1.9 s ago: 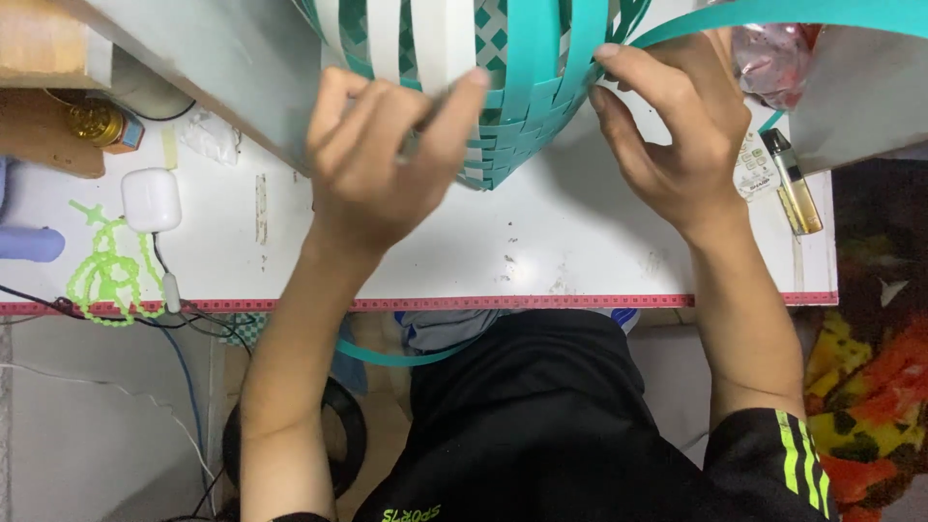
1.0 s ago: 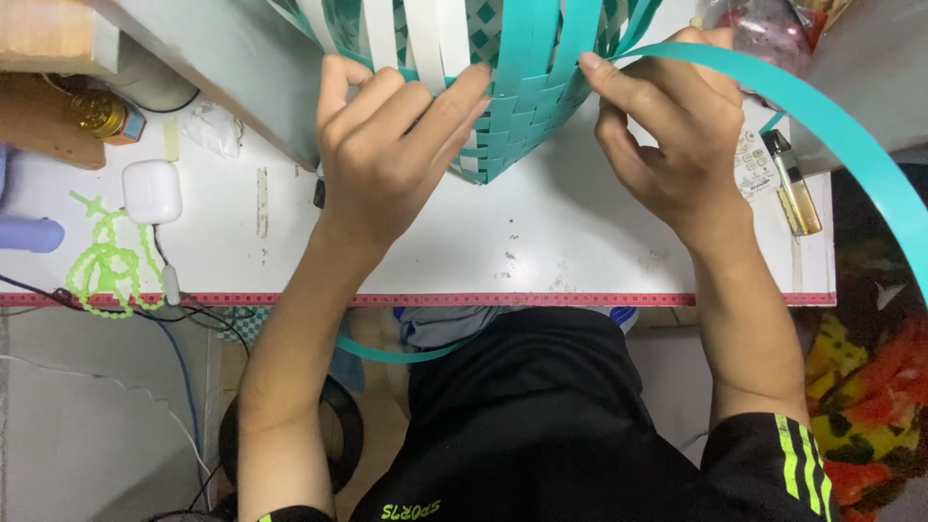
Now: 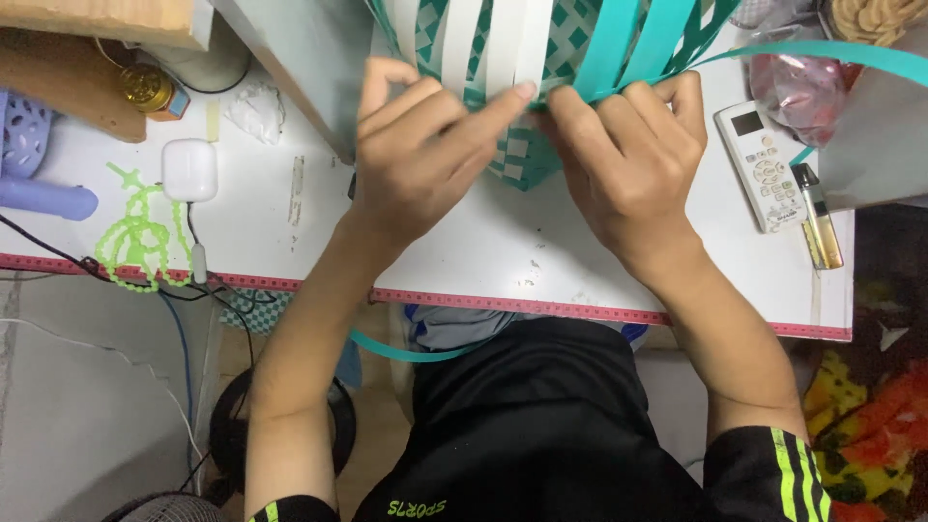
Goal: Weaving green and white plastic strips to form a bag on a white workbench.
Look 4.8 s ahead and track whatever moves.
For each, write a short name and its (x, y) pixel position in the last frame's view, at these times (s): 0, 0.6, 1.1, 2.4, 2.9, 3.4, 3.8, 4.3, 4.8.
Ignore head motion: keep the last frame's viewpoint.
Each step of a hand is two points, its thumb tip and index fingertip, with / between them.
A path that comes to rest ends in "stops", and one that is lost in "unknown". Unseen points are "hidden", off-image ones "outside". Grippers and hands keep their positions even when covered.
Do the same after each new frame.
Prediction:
green and white woven bag: (539, 70) (543, 67) (555, 65) (558, 56) (558, 55) (546, 65) (545, 68) (555, 64) (565, 64)
long green plastic strip: (580, 96) (557, 85) (561, 107) (579, 105) (557, 112) (524, 89) (527, 74) (541, 31) (544, 38)
left hand: (470, 88)/(526, 87) (527, 99)/(523, 100) (537, 114)/(530, 122) (555, 169)/(550, 193) (528, 179)/(552, 218) (497, 93)/(503, 78) (511, 86)/(537, 94) (535, 56)/(548, 47) (573, 88)/(564, 72)
right hand: (544, 97)/(562, 97) (630, 92)/(561, 80) (555, 112)/(574, 97) (625, 94)/(615, 103) (626, 88)/(618, 95) (597, 87)/(586, 78) (607, 84)/(587, 57) (679, 63)/(681, 60) (643, 61)/(668, 22)

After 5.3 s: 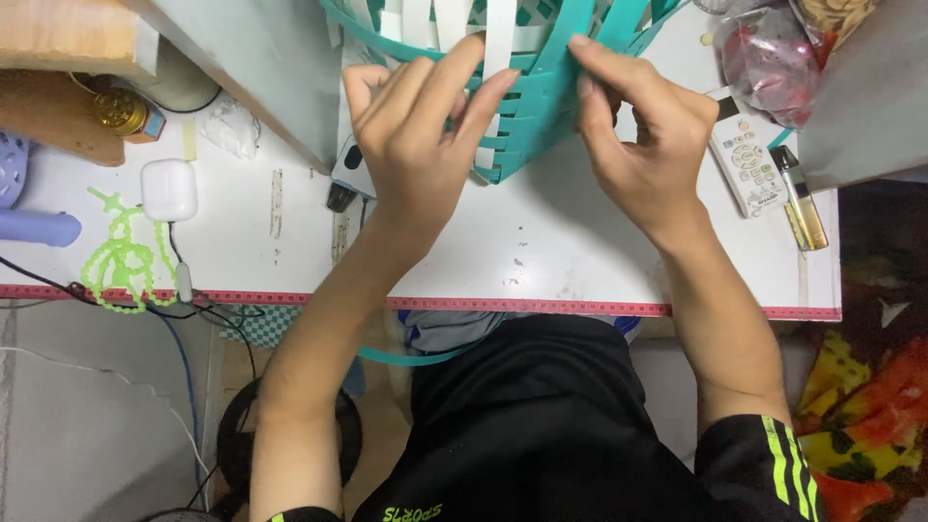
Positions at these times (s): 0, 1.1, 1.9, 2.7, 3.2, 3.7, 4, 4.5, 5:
green and white woven bag: (508, 70) (498, 73) (486, 73) (496, 72) (494, 74) (497, 72) (497, 69) (484, 72) (502, 67)
long green plastic strip: (522, 61) (505, 68) (450, 77) (503, 78) (501, 74) (511, 75) (502, 96) (551, 98) (456, 136)
left hand: (513, 67)/(488, 58) (483, 67)/(459, 106) (416, 69)/(404, 40) (482, 79)/(463, 96) (473, 71)/(460, 101) (477, 79)/(463, 109) (476, 83)/(473, 107) (443, 70)/(437, 63) (496, 123)/(465, 55)
right hand: (592, 74)/(579, 47) (575, 50)/(600, 36) (593, 53)/(591, 42) (600, 59)/(598, 47) (604, 72)/(604, 56) (517, 97)/(508, 80) (504, 91)/(522, 98) (526, 137)/(525, 146) (510, 94)/(512, 112)

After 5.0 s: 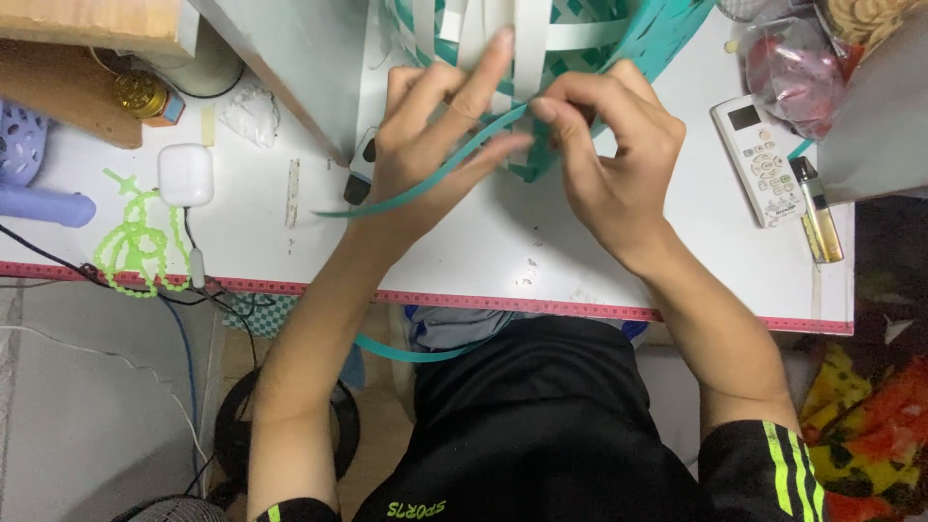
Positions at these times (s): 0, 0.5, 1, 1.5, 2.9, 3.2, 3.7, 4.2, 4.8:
green and white woven bag: (536, 65) (543, 70) (550, 71) (549, 72) (536, 75) (531, 77) stops
long green plastic strip: (486, 133) (497, 77) (517, 66) (509, 59) (487, 56) (493, 67) (465, 81) (478, 78) (477, 86)
left hand: (524, 121)/(502, 51) (516, 77)/(507, 41) (521, 63)/(523, 63) (511, 55)/(516, 58) (483, 49)/(488, 60) (492, 60)/(498, 71) (494, 71)/(494, 87) (489, 73)/(494, 94) (489, 90)/(487, 78)
right hand: (543, 93)/(543, 111) (670, 87)/(674, 53) (639, 76)/(634, 57) (690, 64)/(694, 18) (703, 113)/(684, 62) (565, 123)/(538, 103) (576, 50)/(554, 67) (609, 53)/(565, 72) (510, 92)/(520, 83)

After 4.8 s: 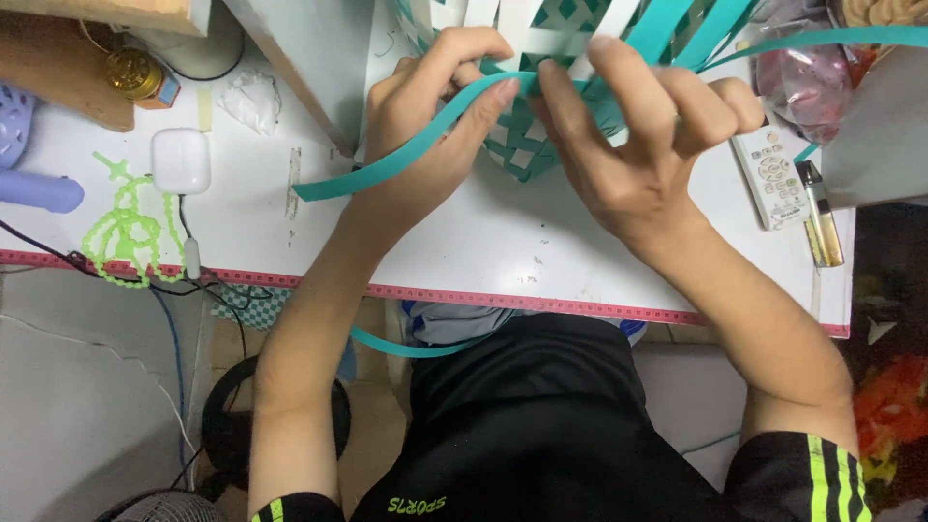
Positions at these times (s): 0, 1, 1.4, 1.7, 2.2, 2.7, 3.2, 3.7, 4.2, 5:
green and white woven bag: (551, 70) (556, 66) (567, 67) (575, 67) (567, 63) (569, 64) (572, 63) (565, 62) (556, 63) (567, 64)
long green plastic strip: (500, 77) (517, 85) (535, 81) (544, 83) (543, 115) (543, 141) (522, 72) (536, 93) (513, 90) (525, 78)
left hand: (512, 81)/(511, 68) (526, 95)/(525, 79) (532, 88)/(551, 94) (536, 97)/(564, 68) (547, 119)/(548, 118) (515, 118)/(533, 143) (505, 100)/(536, 90) (519, 95)/(513, 75) (511, 94)/(507, 98) (551, 107)/(549, 107)
right hand: (535, 84)/(545, 75) (615, 80)/(567, 68) (654, 79)/(622, 58) (598, 77)/(596, 67) (590, 76)/(603, 89) (594, 89)/(595, 103) (615, 61)/(620, 81) (577, 96)/(599, 95) (567, 82)/(585, 101) (548, 105)/(589, 98)

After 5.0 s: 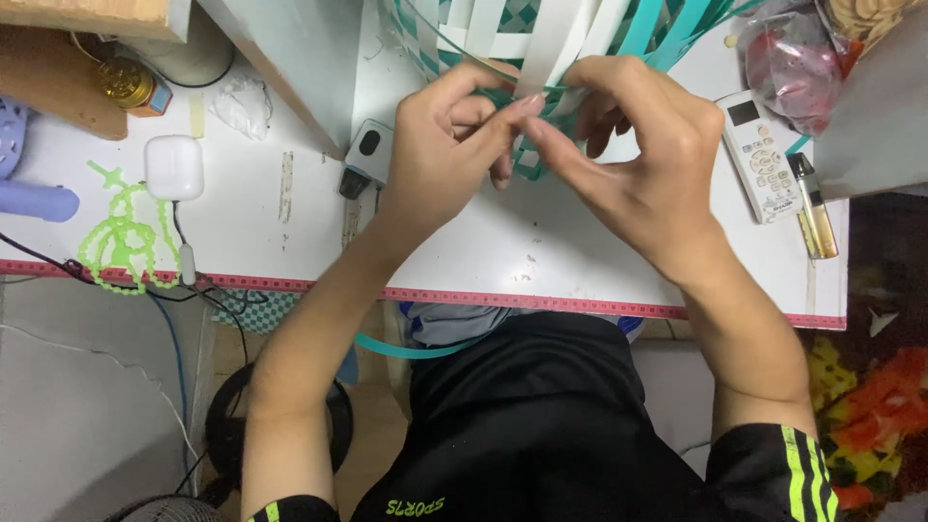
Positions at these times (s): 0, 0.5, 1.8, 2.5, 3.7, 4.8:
green and white woven bag: (548, 65) (545, 63) (527, 72) (530, 75) (526, 78) (541, 72)
long green plastic strip: (508, 80) (495, 72) (465, 91) (461, 85) (457, 80) (514, 76)
left hand: (533, 108)/(532, 108) (519, 117)/(518, 116) (491, 95)/(478, 165) (487, 89)/(473, 155) (424, 91)/(434, 67) (533, 83)/(536, 52)
right hand: (531, 106)/(571, 98) (527, 83)/(561, 122) (561, 84)/(580, 56) (562, 109)/(532, 88) (598, 84)/(552, 70) (568, 69)/(584, 83)

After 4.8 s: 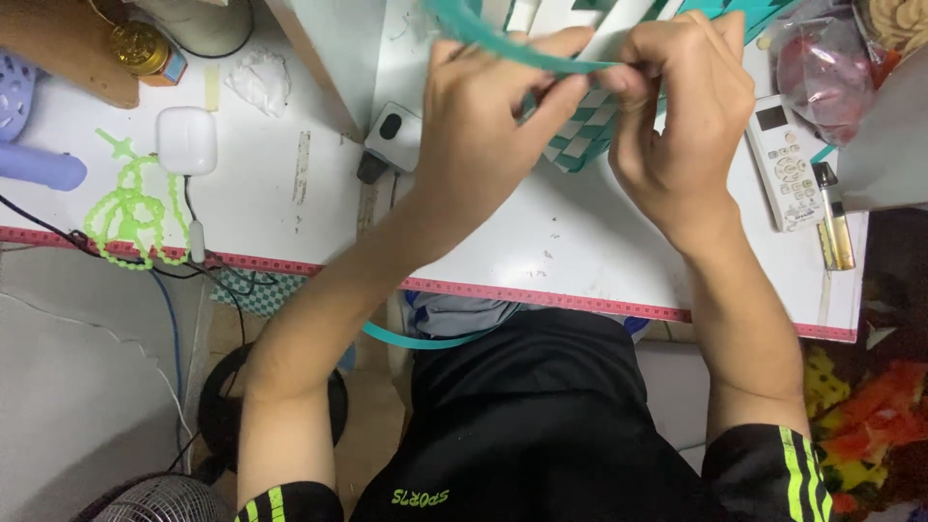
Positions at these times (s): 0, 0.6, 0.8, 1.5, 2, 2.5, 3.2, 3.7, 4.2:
green and white woven bag: (587, 61) (593, 58) (600, 55) (598, 53) (605, 48) (606, 50) (628, 50) (630, 53) (621, 51)
long green plastic strip: (558, 64) (555, 77) (607, 26) (525, 47) (574, 48) (544, 104) (612, 56) (637, 48) (614, 37)
left hand: (575, 72)/(583, 39) (582, 90)/(562, 98) (580, 130)/(573, 170) (553, 55)/outside (567, 51)/(576, 44) (522, 105)/(509, 131) (586, 36)/(650, 4) (613, 43)/(600, 13) (631, 59)/(646, 28)
right hand: (619, 59)/(631, 75) (644, 51)/(647, 58) (661, 35)/(664, 45) (645, 34)/(633, 60) (619, 45)/(628, 46) (630, 45)/(620, 48) (682, 74)/(672, 61) (685, 67)/(667, 68) (671, 47)/(654, 57)

